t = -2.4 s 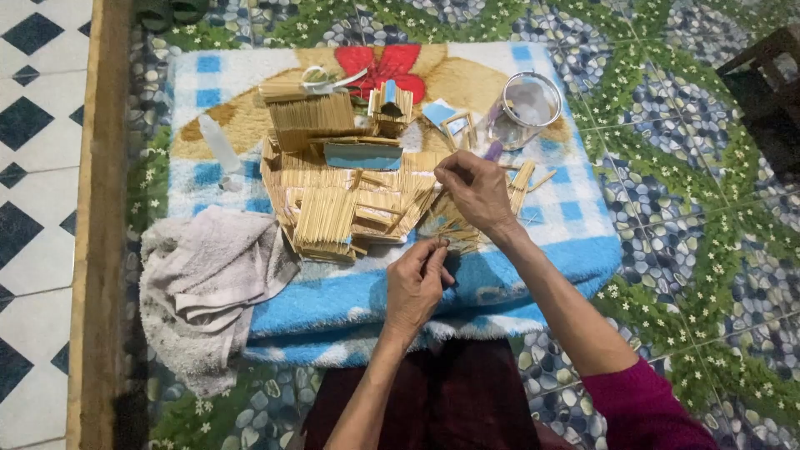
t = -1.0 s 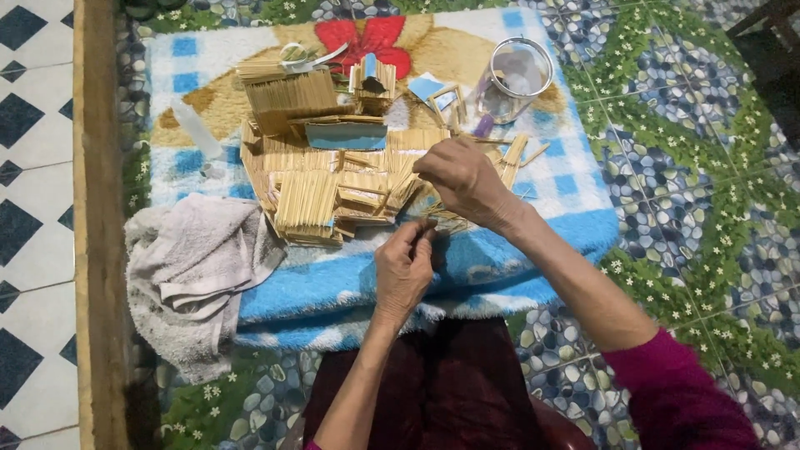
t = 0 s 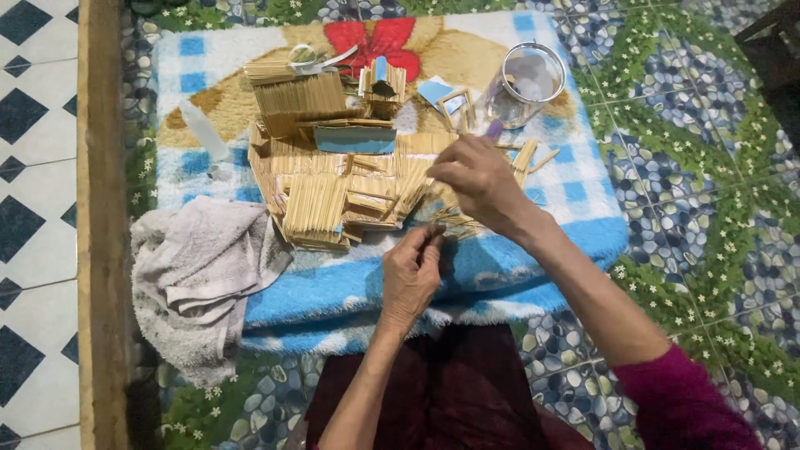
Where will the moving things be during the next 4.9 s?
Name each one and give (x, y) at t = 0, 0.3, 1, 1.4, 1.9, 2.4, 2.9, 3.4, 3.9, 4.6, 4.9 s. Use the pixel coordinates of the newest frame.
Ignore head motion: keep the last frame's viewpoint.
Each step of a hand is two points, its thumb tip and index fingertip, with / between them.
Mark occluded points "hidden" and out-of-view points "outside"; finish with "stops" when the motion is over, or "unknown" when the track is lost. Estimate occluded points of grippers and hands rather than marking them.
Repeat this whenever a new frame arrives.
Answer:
wooden toothpick: hidden hidden (446, 228) (461, 193) (437, 182) (401, 189) hidden hidden hidden hidden hidden
right hand: (441, 173)/(433, 178) (458, 224)/(454, 214) (444, 228)/(447, 225) (471, 176)/(474, 173) (447, 171)/(448, 169) (414, 176)/(419, 181) (477, 160)/(471, 163) (459, 184)/(460, 179) (463, 182)/(471, 186) (453, 233)/(455, 231) (453, 236)/(455, 217)

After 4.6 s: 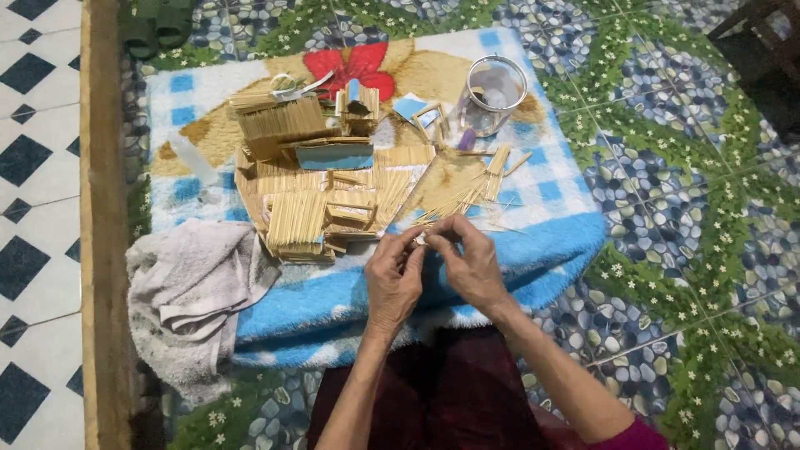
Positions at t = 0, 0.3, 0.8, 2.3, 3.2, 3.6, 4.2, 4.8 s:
left hand: (422, 245)/(420, 227) (423, 242)/(426, 231) (428, 241)/(434, 235) (416, 241)/(418, 252) (418, 241)/(421, 250) stops
right hand: (428, 236)/(430, 234) (428, 239)/(429, 222) (428, 242)/(436, 210) (425, 219)/(422, 217) (448, 201)/(442, 202) (453, 193)/(454, 193) (450, 156)/(455, 152) (434, 212)/(439, 211)

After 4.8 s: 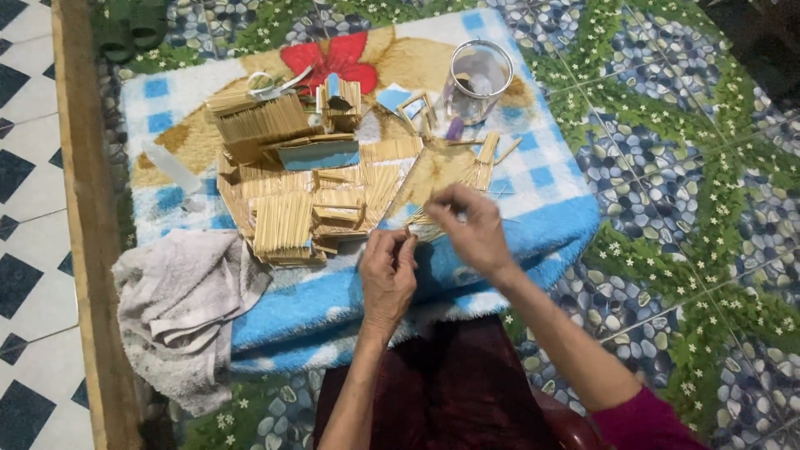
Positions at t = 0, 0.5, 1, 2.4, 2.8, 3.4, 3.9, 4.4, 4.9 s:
wooden toothpick: hidden hidden hidden (412, 226) (416, 193) (376, 194) (366, 194) hidden hidden
left hand: (413, 237)/(412, 245) (413, 240)/(413, 241) (417, 238)/(424, 234) (411, 236)/(417, 242) stops
right hand: (424, 209)/(428, 208) (415, 239)/(419, 234) (420, 238)/(424, 233) (412, 230)/(416, 229) (417, 185)/(421, 181) (376, 189)/(385, 189) (367, 189)/(380, 190) (419, 173)/(412, 170) (401, 199)/(407, 194)

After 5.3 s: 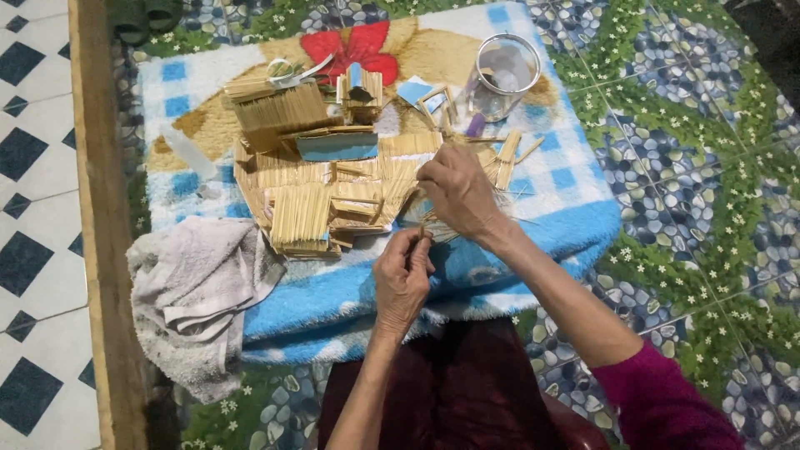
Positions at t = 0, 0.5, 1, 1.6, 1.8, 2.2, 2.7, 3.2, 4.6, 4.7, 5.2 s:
right hand: (421, 181)/(423, 183) (407, 180)/(408, 179) (448, 175)/(441, 173) (422, 232)/(423, 226) (424, 222)/(426, 217) (423, 215)/(425, 214) (421, 197)/(426, 197) (449, 162)/(453, 164) (451, 210)/(448, 203) (446, 225)/(443, 216) (421, 230)/(424, 224)

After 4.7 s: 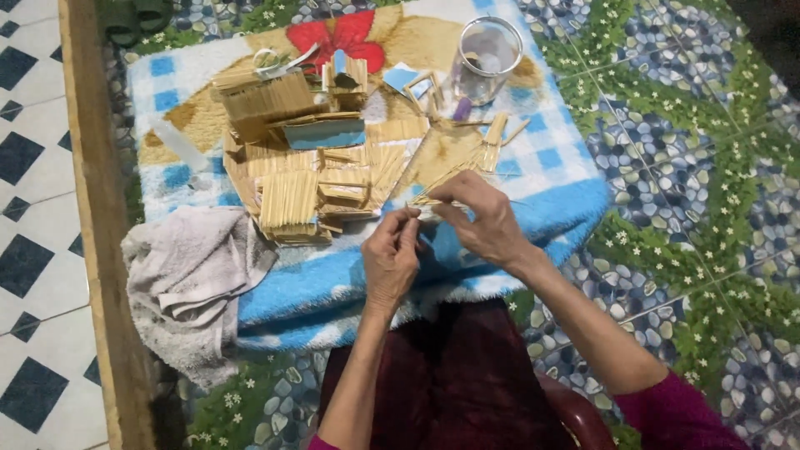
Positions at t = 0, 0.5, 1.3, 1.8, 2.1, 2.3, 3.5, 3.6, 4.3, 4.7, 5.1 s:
wooden toothpick: hidden hidden (404, 208) (380, 172) (373, 176) (376, 176) hidden hidden hidden hidden hidden
few thin toothpicks: hidden hidden hidden hidden hidden hidden hidden hidden (458, 178) (432, 174) (423, 184)
left hand: (412, 221)/(419, 216) (411, 221)/(422, 219) (402, 217)/(416, 220) (404, 219)/(413, 221) (402, 216)/(410, 220) (404, 217)/(411, 221) (447, 201)/(450, 195) (449, 201)/(453, 193) (451, 180)/(450, 179) (430, 178)/(429, 179) (424, 187)/(423, 191)
right hand: (432, 205)/(429, 195) (409, 211)/(412, 205) (402, 204)/(398, 205) (390, 158)/(389, 164) (378, 171)/(382, 175) (382, 171)/(385, 172) (499, 209)/(502, 208) (503, 208)/(508, 207) (501, 208)/(503, 205) (494, 207)/(494, 204) (442, 178)/(440, 163)

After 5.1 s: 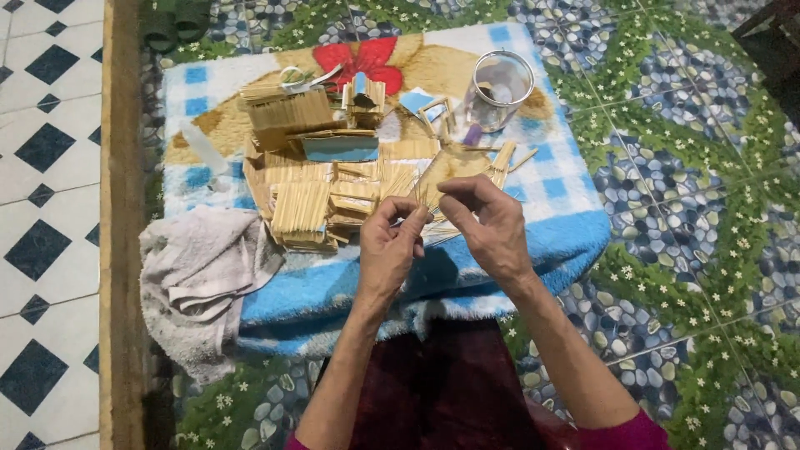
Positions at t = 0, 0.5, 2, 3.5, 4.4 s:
few thin toothpicks: (424, 204) (418, 213) (398, 240) stops
left hand: (424, 207)/(423, 211) (412, 219)/(412, 222) (396, 244)/(396, 248) (395, 244)/(397, 245) (388, 242)/(393, 242)
right hand: (441, 200)/(440, 186) (423, 189)/(423, 195) (401, 176)/(397, 183) (397, 224)/(398, 221) (381, 194)/(392, 193)

